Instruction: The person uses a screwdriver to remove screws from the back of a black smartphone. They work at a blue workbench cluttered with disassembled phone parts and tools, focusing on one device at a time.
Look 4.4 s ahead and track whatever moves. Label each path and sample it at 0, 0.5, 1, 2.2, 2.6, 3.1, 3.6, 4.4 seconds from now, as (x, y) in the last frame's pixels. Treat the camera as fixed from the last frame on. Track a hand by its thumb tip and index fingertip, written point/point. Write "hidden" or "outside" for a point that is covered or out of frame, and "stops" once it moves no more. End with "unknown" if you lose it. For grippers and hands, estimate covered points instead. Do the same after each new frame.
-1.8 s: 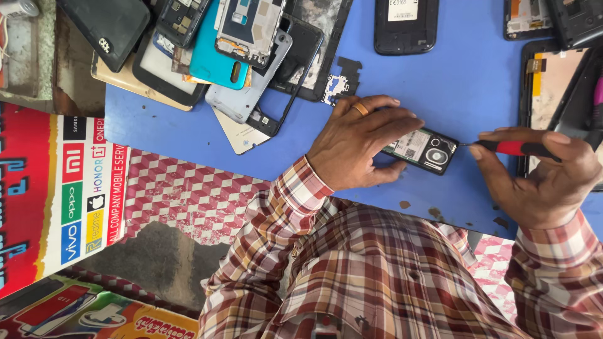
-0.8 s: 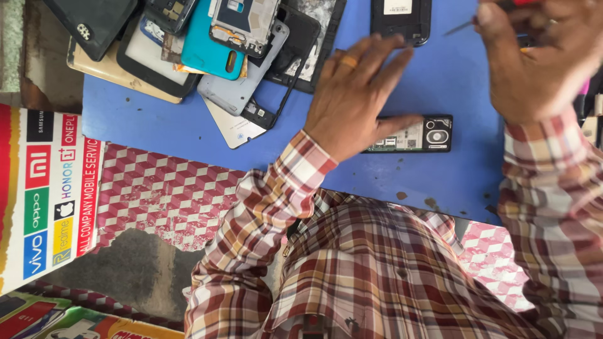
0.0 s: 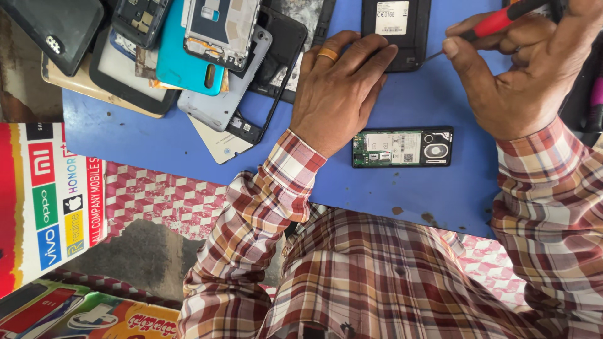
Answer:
red and black screwdriver: (495, 22) (488, 25) (476, 32) (471, 34) (472, 33) (473, 33) (474, 39) (477, 31)
black smartphone with white label: (396, 21) (391, 30) (389, 34) (382, 45) (383, 46) (382, 48) (392, 56) (454, 50)
left hand: (383, 77)/(390, 48) (383, 75)/(390, 48) (381, 76)/(390, 48) (381, 75)/(387, 48) (380, 75)/(387, 47) (381, 75)/(388, 47) (388, 95)/(393, 70) (406, 124)/(385, 98)
right hand: (459, 53)/outside (457, 57)/outside (455, 60)/(524, 1) (453, 58)/outside (451, 58)/(528, 1) (444, 56)/(503, 19) (449, 66)/(505, 3) (498, 31)/(497, 45)

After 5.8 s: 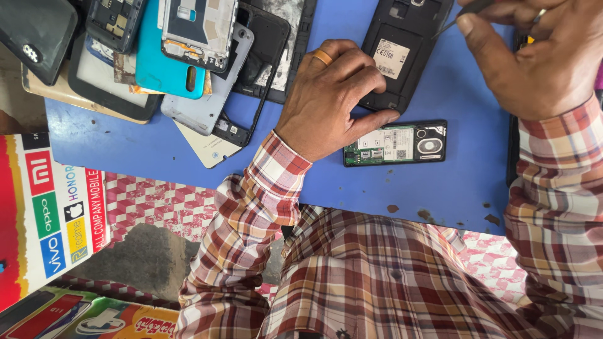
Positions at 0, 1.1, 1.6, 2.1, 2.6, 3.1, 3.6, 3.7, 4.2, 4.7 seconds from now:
red and black screwdriver: (476, 6) (486, 1) (487, 2) (478, 3) (478, 8) outside outside outside outside (471, 9)
left hand: (397, 118)/(374, 91) (394, 116)/(372, 89) (393, 116)/(371, 90) (404, 116)/(354, 91) (382, 101)/(408, 9) stops
right hand: (478, 36)/(511, 7) (465, 32)/outside (465, 31)/outside (476, 29)/(514, 12) (521, 10)/outside (508, 20)/outside (498, 24)/outside (495, 25)/outside (491, 15)/outside (483, 6)/outside

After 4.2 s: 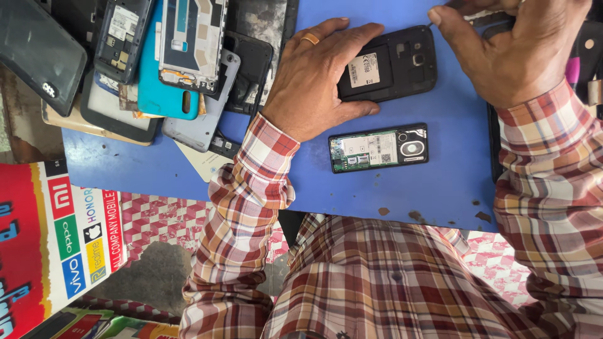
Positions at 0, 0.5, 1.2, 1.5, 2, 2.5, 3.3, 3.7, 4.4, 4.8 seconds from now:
red and black screwdriver: (452, 4) (435, 22) (433, 23) (454, 6) (447, 13) (469, 12) (465, 17) (500, 4) (530, 7) outside
black smartphone with white label: (383, 65) (384, 66) (382, 66) (383, 65) (382, 66) (383, 85) stops
left hand: (370, 112)/(377, 27) (371, 112)/(378, 27) (370, 114)/(377, 28) (370, 113)/(377, 28) (370, 113)/(378, 27) (362, 126)/(387, 49) (364, 121)/(380, 47) stops
right hand: (457, 24)/outside (447, 18)/outside (449, 15)/outside (452, 15)/(474, 2) (465, 21)/outside (442, 41)/(461, 15) (477, 12)/(471, 20) (521, 0)/(504, 11) (523, 8)/outside (470, 13)/(463, 12)

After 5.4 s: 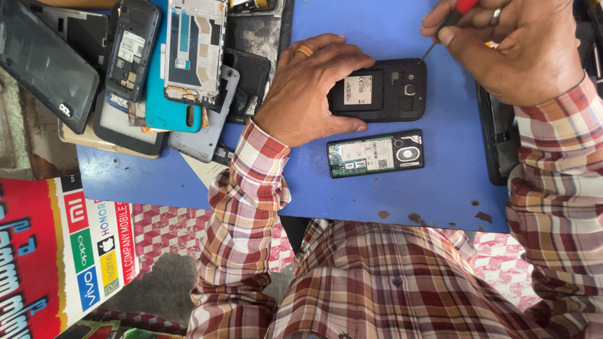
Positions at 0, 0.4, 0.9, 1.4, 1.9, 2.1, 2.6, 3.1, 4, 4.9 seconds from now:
red and black screwdriver: (464, 7) (457, 16) (456, 21) (456, 21) (454, 22) (453, 22) (454, 22) (451, 22) (454, 23) (451, 26)
right hand: (450, 30)/(454, 23) (437, 51)/(457, 21) (433, 57)/(458, 26) (447, 44)/(449, 33) (450, 44)/(454, 35) (449, 44)/(457, 36) (449, 41)/(456, 37) (443, 50)/(454, 32) (451, 47)/(464, 31) (446, 47)/(450, 29)

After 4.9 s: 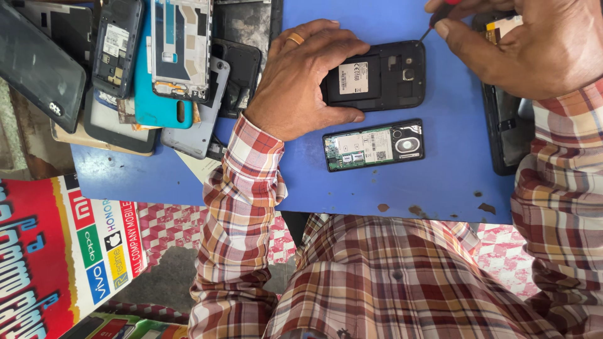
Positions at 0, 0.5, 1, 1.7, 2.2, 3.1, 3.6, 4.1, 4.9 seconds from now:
right hand: (443, 29)/(446, 9) (435, 40)/(448, 10) (435, 31)/(446, 4) (447, 25)/(452, 18) (439, 32)/(460, 5) (439, 28)/(447, 16) (445, 28)/(446, 16) (447, 28)/(450, 16) unknown

